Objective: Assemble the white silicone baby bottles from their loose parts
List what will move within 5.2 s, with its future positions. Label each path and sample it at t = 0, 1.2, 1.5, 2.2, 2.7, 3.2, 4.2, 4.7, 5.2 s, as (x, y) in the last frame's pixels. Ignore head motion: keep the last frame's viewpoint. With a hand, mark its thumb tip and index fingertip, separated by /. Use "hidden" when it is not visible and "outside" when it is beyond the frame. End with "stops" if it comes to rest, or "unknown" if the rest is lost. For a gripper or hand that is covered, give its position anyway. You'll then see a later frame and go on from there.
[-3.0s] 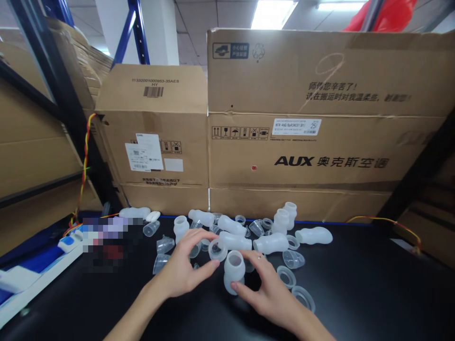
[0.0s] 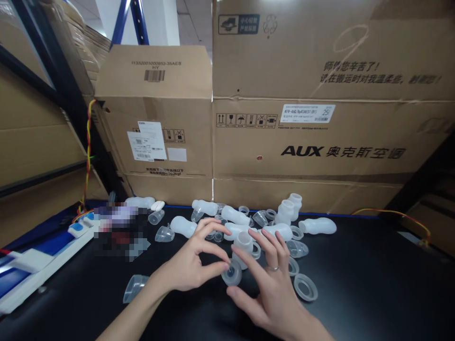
white silicone bottle body: (242, 248) (242, 247) (246, 260) (249, 280) (236, 264) (236, 261) (239, 251) (232, 245) (235, 254)
translucent screw collar ring: (232, 274) (248, 236) (250, 246) (254, 265) (249, 243) (252, 253) (251, 246) (244, 236) (249, 248)
clear silicone nipple: (231, 271) (246, 231) (248, 241) (252, 259) (253, 241) (261, 252) (258, 241) (251, 233) (257, 246)
clear dome bottle cap: (260, 219) (260, 219) (260, 219) (260, 219) (260, 219) (260, 219) (260, 217) (261, 222) (256, 246)
left hand: (227, 266)/(231, 269) (249, 259)/(243, 222) (254, 267)/(256, 249) (249, 289)/(257, 275) (248, 253)/(254, 250) (246, 274)/(246, 244) (248, 259)/(244, 239) (243, 249)/(240, 232) (246, 261)/(246, 242)
right hand: (235, 282)/(235, 251) (247, 239)/(244, 229) (247, 247)/(240, 241) (262, 274)/(239, 260) (254, 249)/(253, 248) (256, 257)/(252, 230) (260, 220)/(261, 215) (264, 226)/(257, 212) (254, 257)/(248, 242)

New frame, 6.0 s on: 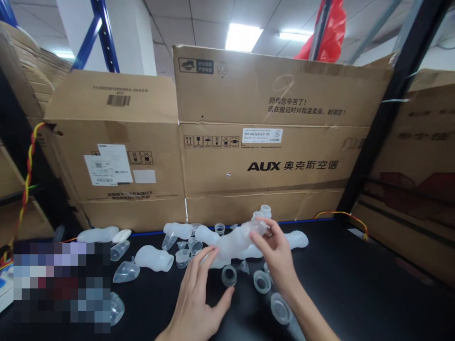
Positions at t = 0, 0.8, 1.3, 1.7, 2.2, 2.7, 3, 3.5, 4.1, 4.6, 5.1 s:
white silicone bottle body: (235, 242) (298, 243) (303, 240) stops
white silicone bottle body: (219, 260) (214, 257) (216, 266) (228, 281) (227, 277) (210, 257) (208, 258) (208, 258) (208, 258) (208, 259) (227, 288)
translucent screw collar ring: (255, 227) (304, 231) (308, 231) stops
clear dome bottle cap: (259, 223) (306, 227) (310, 226) stops
translucent screw collar ring: (229, 276) (229, 276) (229, 276) (229, 276) (229, 276) (229, 276) (236, 284) (215, 318) (217, 316) (222, 273) (220, 263)
clear silicone nipple: (244, 267) (244, 267) (247, 268) (251, 268) (234, 253) (223, 315) (223, 315) (224, 318) (225, 312) (232, 266) (225, 264)
left hand: (221, 282)/(217, 252) (204, 270)/(212, 251) (216, 278)/(211, 263) (227, 302)/(227, 277) (225, 296)/(226, 278) (209, 271)/(205, 256) (207, 279)/(209, 261) (218, 308)/(221, 306) (223, 301)/(226, 309) (208, 263)/(203, 245) (218, 294)/(226, 269)
right hand: (251, 233)/(252, 224) (296, 227)/(300, 224) (248, 262)/(243, 254) (257, 273)/(246, 264) (238, 256)/(236, 249) (230, 333)/(223, 291) (246, 292)/(242, 274) (233, 339)/(224, 307) (234, 336)/(219, 310) (237, 282)/(228, 260) (227, 280)/(221, 256)

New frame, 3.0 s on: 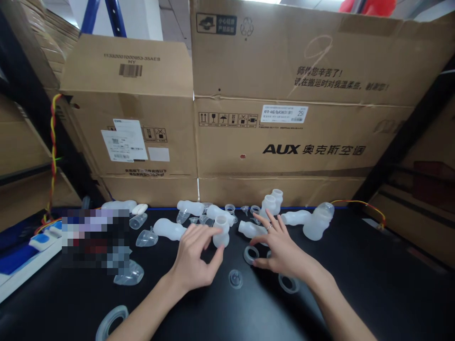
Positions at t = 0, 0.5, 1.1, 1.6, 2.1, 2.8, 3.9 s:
white silicone bottle body: (221, 232) (221, 232) (221, 232) (220, 232) (238, 258) (229, 250) (228, 244)
translucent screw collar ring: (251, 254) (236, 278) (237, 276) (244, 241) (242, 233) stops
clear silicone nipple: (235, 278) (236, 281) (237, 277) (245, 239) (239, 236) (240, 230) (247, 230)
clear dome bottle cap: (286, 250) (286, 250) (286, 250) (286, 250) (286, 250) (286, 250) (285, 211)
left hand: (221, 248)/(223, 233) (230, 273)/(233, 272) (235, 268)/(237, 274) (220, 235)/(216, 220) (229, 262)/(238, 242) (227, 256)/(232, 234) (227, 249)/(231, 230)
right hand: (256, 263)/(252, 248) (243, 298)/(235, 273) (244, 296)/(231, 275) (249, 253)/(241, 234) (241, 251)/(234, 230) (238, 245)/(236, 221) (285, 205)/(281, 198)

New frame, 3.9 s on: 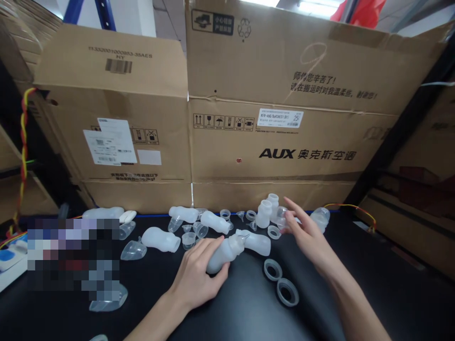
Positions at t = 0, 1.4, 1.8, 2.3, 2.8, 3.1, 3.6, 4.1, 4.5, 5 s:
white silicone bottle body: (223, 255) (299, 227) (300, 233) stops
translucent screw collar ring: (236, 244) (310, 213) (309, 220) (306, 221) stops
clear dome bottle cap: (282, 218) (313, 209) (313, 217) (308, 216) stops
clear silicone nipple: hidden hidden hidden (206, 243) (225, 276) (224, 277) (220, 268) (220, 279) stops
translucent screw collar ring: hidden hidden hidden hidden hidden (192, 239) (195, 229) (218, 270) (218, 275) (218, 276)
left hand: (223, 261)/(227, 240) (205, 247)/(208, 228) (203, 246)/(210, 232) (206, 244)/(211, 229) (196, 260)/(216, 238) (190, 242)/(197, 244) (197, 235)/(200, 225) (220, 257)/(222, 267) (222, 287)/(223, 269) (223, 291)/(218, 284)
right hand: (283, 212)/(277, 204) (304, 206)/(307, 201) (304, 212)/(311, 206) (243, 239)/(239, 229) (232, 260)/(225, 244) (224, 278)/(222, 276) (223, 272)/(218, 247) (223, 277)/(220, 266) (227, 288)/(223, 280) (226, 268)/(223, 275)

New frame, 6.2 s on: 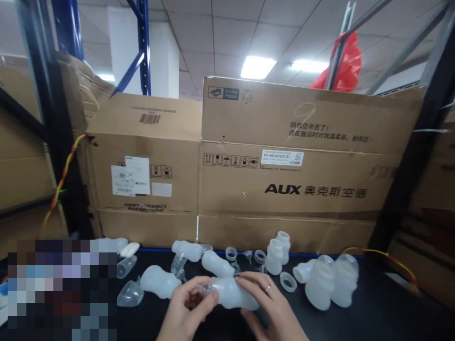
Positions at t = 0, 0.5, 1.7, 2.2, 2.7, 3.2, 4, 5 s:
white silicone bottle body: (235, 294) (228, 313) outside (216, 339) outside (279, 283) (301, 289) (301, 289)
clear silicone nipple: (202, 289) (195, 283) (208, 286) (233, 306) hidden hidden hidden hidden
translucent screw collar ring: (213, 290) (205, 286) (205, 300) (225, 321) (232, 326) (286, 263) (304, 274) (304, 274)
clear dome bottle cap: hidden hidden (244, 274) (232, 308) (236, 323) (289, 259) (305, 267) (305, 267)
clear silicone nipple: (191, 293) (191, 293) (191, 293) (191, 293) (191, 293) (191, 293) hidden (223, 332)
left hand: (215, 288)/(214, 287) (211, 284)/(208, 297) (218, 314)/(205, 314) outside/(220, 287) outside/(224, 296) (225, 330)/(226, 285) (189, 290)/(207, 267) (213, 339)/(225, 285)
right hand: (247, 308)/(232, 283) (233, 324)/(226, 295) (248, 283)/(241, 266) (236, 328)/(229, 301) (227, 335)/outside (280, 265)/(281, 264) (261, 282)/(256, 265) (226, 325)/(229, 306)

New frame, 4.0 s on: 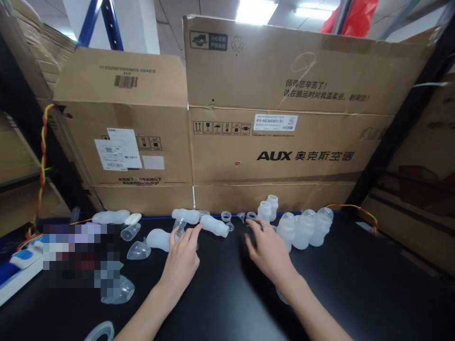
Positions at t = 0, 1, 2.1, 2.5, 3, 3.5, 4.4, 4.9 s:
white silicone bottle body: (215, 225) (215, 225) (215, 225) (219, 230) (216, 252) (215, 252) (220, 250) (215, 253)
clear silicone nipple: hidden (220, 269) (227, 252) (232, 238) (235, 246) (230, 226) (224, 240) (218, 232)
translucent screw collar ring: hidden (224, 256) (227, 252) (230, 237) (229, 247) (225, 236) (224, 243) (216, 242)
left hand: (190, 245)/(204, 227) (212, 275)/(220, 238) (213, 249)/(220, 242) (209, 240)/(217, 219) (219, 251)/(224, 247) (219, 247)/(229, 251) (220, 259)/(224, 239) (220, 263)/(217, 243)
right hand: (251, 234)/(248, 222) (222, 264)/(224, 252) (229, 259)/(226, 248) (230, 244)/(231, 233) (233, 252)/(224, 242) (239, 248)/(248, 248) (220, 243)/(227, 237) (102, 311)/(133, 276)

